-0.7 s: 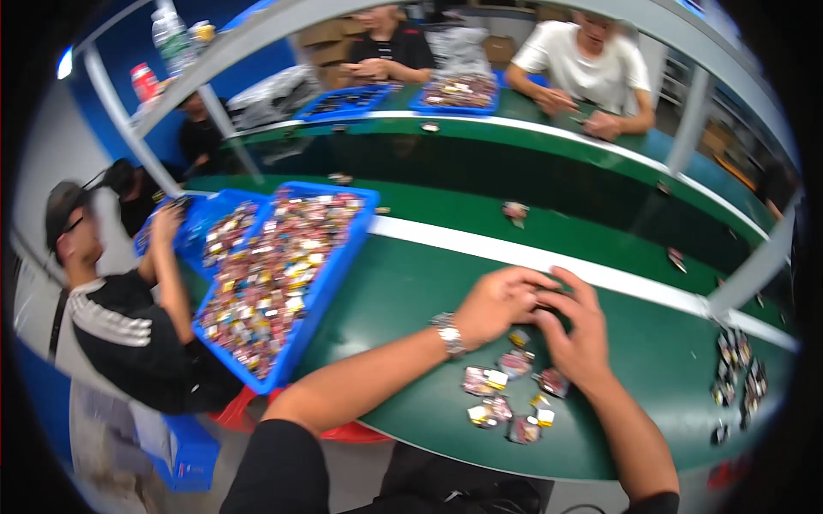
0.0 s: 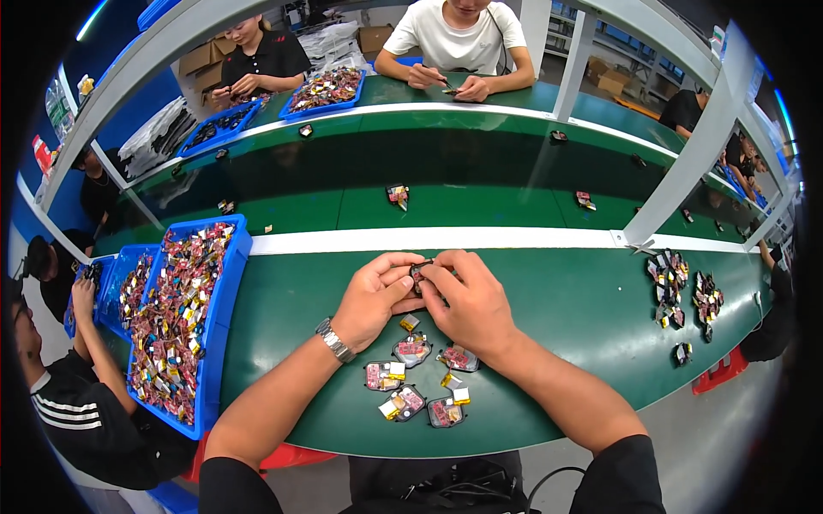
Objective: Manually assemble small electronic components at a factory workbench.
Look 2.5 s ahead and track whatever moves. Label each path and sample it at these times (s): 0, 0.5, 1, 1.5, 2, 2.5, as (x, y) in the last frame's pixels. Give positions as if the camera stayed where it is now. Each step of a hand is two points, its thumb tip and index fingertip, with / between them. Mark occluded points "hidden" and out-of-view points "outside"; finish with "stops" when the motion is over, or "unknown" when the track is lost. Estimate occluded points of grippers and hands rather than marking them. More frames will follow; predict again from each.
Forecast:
small black electronic module with red circuit board and battery: (420, 276) (424, 287) (459, 234) (515, 199) stops
small black electronic module with red circuit board and battery: (399, 197) (399, 197) (399, 197) (431, 192) (439, 214) (424, 289)
left hand: (411, 277)/(422, 260) (414, 277)/(419, 267) (402, 261)/(406, 244) (409, 257)/(415, 247) (386, 238)/(393, 234) (413, 280)/(424, 274)
right hand: (430, 284)/(429, 272) (435, 274)/(438, 262) (470, 220)/(469, 211) (435, 192)/(464, 172) (437, 227)/(440, 194) (442, 293)/(440, 279)

